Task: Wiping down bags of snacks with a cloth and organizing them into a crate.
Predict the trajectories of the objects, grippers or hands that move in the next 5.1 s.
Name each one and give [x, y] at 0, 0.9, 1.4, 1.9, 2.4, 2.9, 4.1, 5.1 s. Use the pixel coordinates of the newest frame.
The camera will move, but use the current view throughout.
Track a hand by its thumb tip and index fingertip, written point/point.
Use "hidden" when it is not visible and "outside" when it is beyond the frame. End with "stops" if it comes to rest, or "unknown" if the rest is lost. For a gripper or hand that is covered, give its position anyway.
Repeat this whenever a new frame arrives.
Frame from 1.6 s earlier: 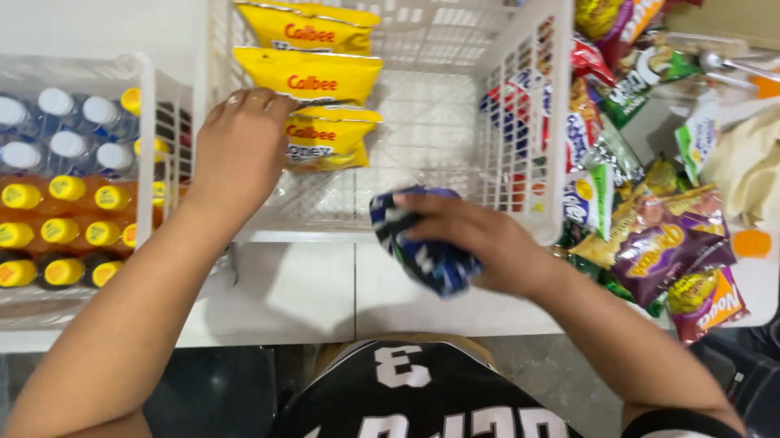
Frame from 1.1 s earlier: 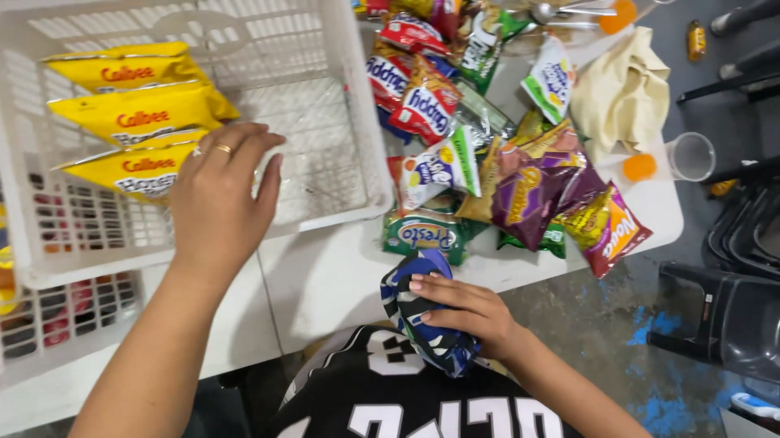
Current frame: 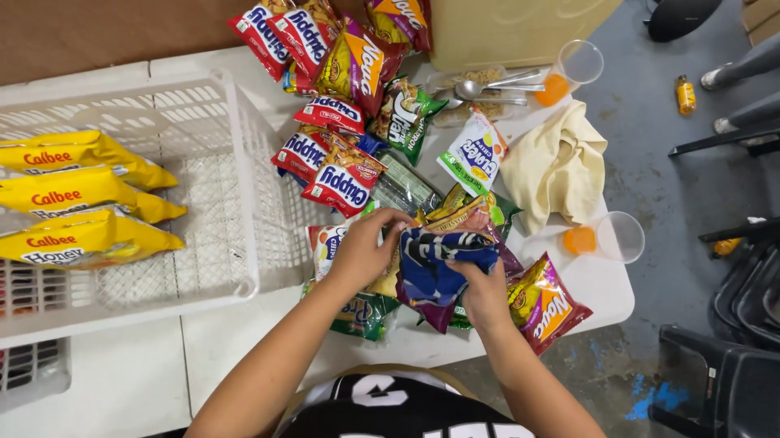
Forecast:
blue patterned cloth: [441, 262] [457, 266] [470, 266] [533, 193] [386, 343] [191, 437] [97, 436] outside
maroon Nova snack bag: [357, 67] [368, 62] [369, 60] [388, 64] [297, 307] [195, 374] outside outside
left hand: [397, 224]/[409, 218] [364, 71]/[341, 79] [356, 64]/[342, 89] [367, 47]/[348, 54] [310, 328]/[306, 279] [253, 423]/[254, 347] outside/[80, 365] outside/[25, 391]
right hand: [450, 263]/[459, 249] [461, 208]/[428, 221] [502, 213]/[446, 220] [556, 194]/[545, 172] [404, 315]/[368, 304] outside/[155, 393] [75, 428]/[46, 415] outside

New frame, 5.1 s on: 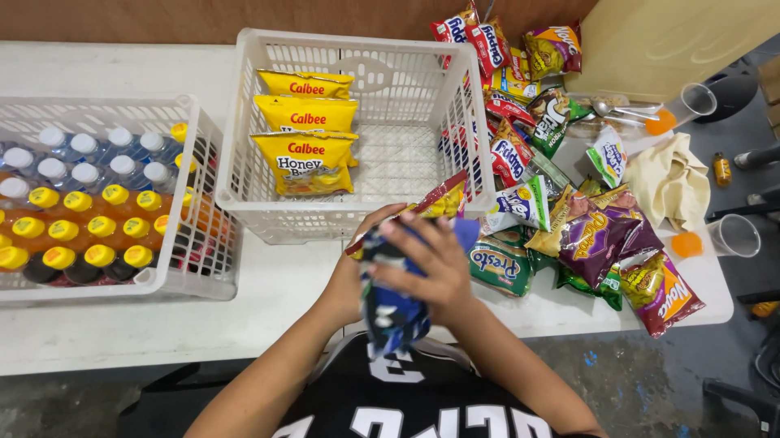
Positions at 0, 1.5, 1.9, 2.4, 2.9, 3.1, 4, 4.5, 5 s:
blue patterned cloth: [400, 290] [388, 259] [402, 237] [423, 226] [440, 227] [415, 256] [429, 248] [393, 278] [400, 232]
maroon Nova snack bag: [414, 221] [412, 197] [382, 251] [393, 251] [397, 251] [386, 254] [382, 262] [379, 219] [361, 214]
left hand: [403, 263]/[398, 206] [415, 266]/[398, 210] [392, 269]/[387, 215] [392, 268]/[392, 217] [397, 268]/[402, 218] [389, 272]/[393, 236] [398, 280]/[384, 227] [389, 267]/[373, 226] [379, 247]/[358, 209]
right hand: [390, 289]/[365, 266] [376, 257]/[352, 242] [374, 257]/[356, 212] [391, 248]/[391, 201] [436, 237]/[407, 199] [383, 256]/[383, 228] [404, 239]/[397, 217] [369, 278]/[370, 256] [379, 272]/[384, 202]

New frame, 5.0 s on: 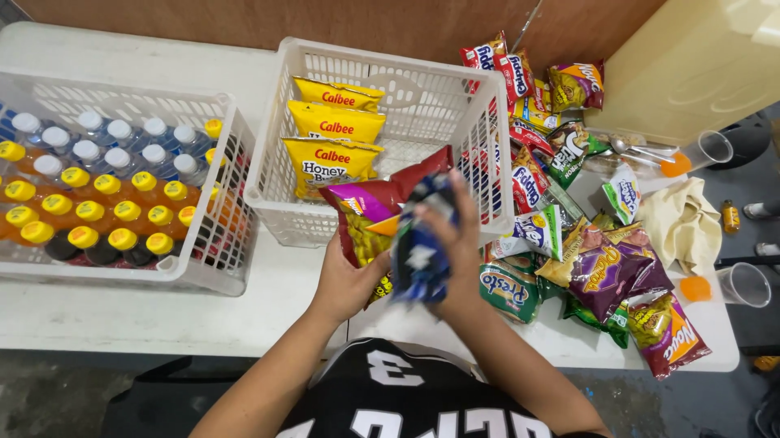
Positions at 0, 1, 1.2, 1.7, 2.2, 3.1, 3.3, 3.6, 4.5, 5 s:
blue patterned cloth: [424, 241] [517, 232] [523, 231] [446, 276] [430, 265] [459, 248] [401, 283] [461, 233] [492, 222] [424, 267]
maroon Nova snack bag: [384, 221] [432, 227] [437, 263] [410, 239] [398, 244] [406, 246] [436, 226] [405, 244] [410, 222] [396, 238]
left hand: [399, 255]/[381, 216] [334, 300]/[395, 228] [354, 282]/[396, 206] [416, 247]/[403, 209] [415, 251]/[411, 218] [418, 255]/[413, 221] [414, 253]/[407, 220] [416, 250]/[407, 215] [384, 210]/[343, 172] [377, 228]/[401, 175]
right hand: [402, 278]/[411, 210] [502, 233]/[483, 219] [493, 251]/[494, 236] [448, 252]/[434, 239] [413, 262]/[413, 228] [426, 248]/[444, 211] [401, 279]/[386, 240] [440, 228]/[440, 198] [448, 247]/[460, 210] [398, 273]/[413, 228]

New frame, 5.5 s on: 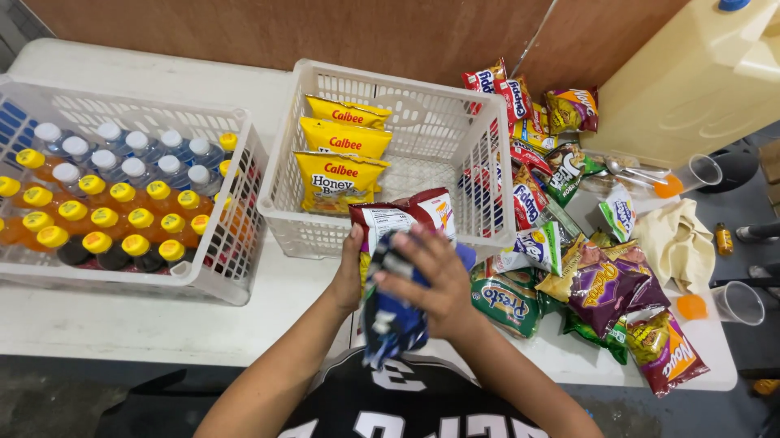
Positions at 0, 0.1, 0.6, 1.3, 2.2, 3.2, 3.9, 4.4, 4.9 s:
blue patterned cloth: [397, 298] [430, 259] [426, 254] [453, 242] [491, 251] [393, 306] [403, 295] [369, 317] [407, 270]
maroon Nova snack bag: [400, 237] [391, 263] [387, 269] [388, 259] [415, 253] [410, 233] [406, 231] [409, 235] [391, 235]
left hand: [349, 228]/[409, 230] [352, 225]/[398, 226] [355, 233]/[399, 220] [332, 211]/[394, 203] [355, 212]/[399, 184] [372, 217]/[423, 202] [364, 230]/[408, 190] [360, 220]/[405, 193] [350, 222]/[401, 190]
right hand: [390, 308]/[374, 276] [411, 275]/[405, 232] [406, 284]/[402, 224] [431, 263]/[433, 213] [468, 254]/[449, 241] [376, 321]/[371, 279] [389, 301]/[382, 260] [364, 311]/[346, 289] [383, 296]/[399, 228]

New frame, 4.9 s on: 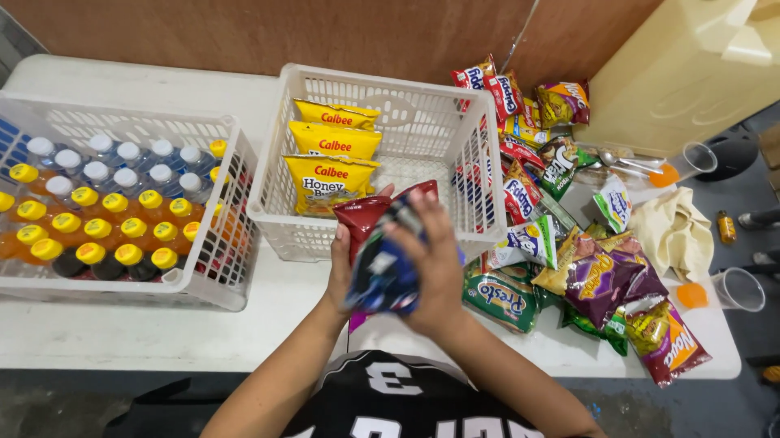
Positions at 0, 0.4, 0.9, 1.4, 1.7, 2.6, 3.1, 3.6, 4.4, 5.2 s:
blue patterned cloth: [392, 265] [402, 272] [475, 253] [465, 258] [403, 299] [508, 273] [411, 299] [362, 319] [383, 283] [445, 254]
maroon Nova snack bag: [378, 231] [375, 242] [398, 243] [405, 260] [386, 240] [394, 269] [399, 249] [403, 243] [376, 238] [349, 198]
left hand: [335, 220]/[387, 186] [326, 218]/[376, 190] [344, 223]/[352, 193] [397, 245]/[381, 220] [376, 239]/[370, 220] [359, 226]/[404, 230] [393, 231]/[410, 205] [364, 216]/[382, 198] [343, 203]/[373, 198] [330, 193]/[328, 146]
right hand: [368, 292]/[383, 224] [387, 286]/[391, 241] [436, 263]/[449, 235] [431, 281]/[474, 218] [392, 347]/[387, 274] [566, 268]/[514, 246] [398, 330]/[407, 273] [343, 325]/[333, 304] [375, 301]/[364, 263] [440, 265]/[422, 187]

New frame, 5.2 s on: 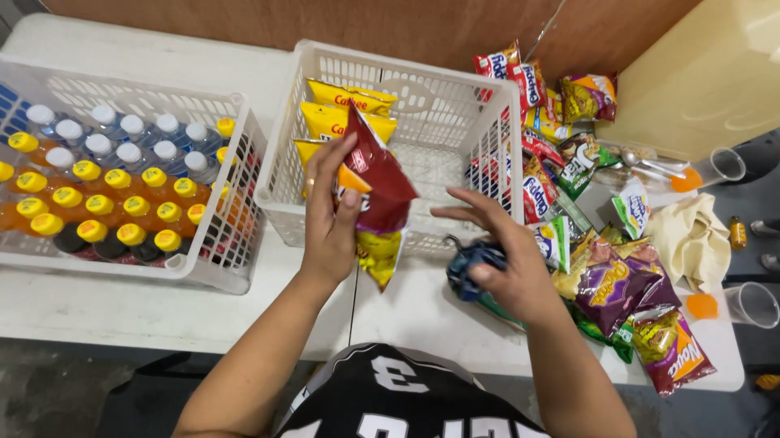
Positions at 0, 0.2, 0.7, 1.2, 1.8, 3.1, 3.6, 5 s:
blue patterned cloth: [475, 268] [440, 234] [410, 182] [426, 188] [448, 186] [410, 196] [469, 177] [690, 398]
maroon Nova snack bag: [375, 197] [369, 170] [354, 171] [344, 201] [341, 211] [339, 207] [339, 194] [484, 218]
left hand: [356, 191]/[356, 137] [364, 180]/[338, 128] [324, 178]/[315, 123] [317, 180]/[316, 182] [318, 180]/[318, 186] [311, 174]/[311, 179] [324, 167]/[322, 171] [690, 353]/[681, 335]
right hand: [471, 281]/[454, 190] [402, 243]/[422, 165] [383, 162]/[374, 155] [368, 199]/[374, 187] [381, 217]/[391, 206] [368, 232]/[350, 229] [403, 206]/[389, 189] [712, 391]/[705, 389]

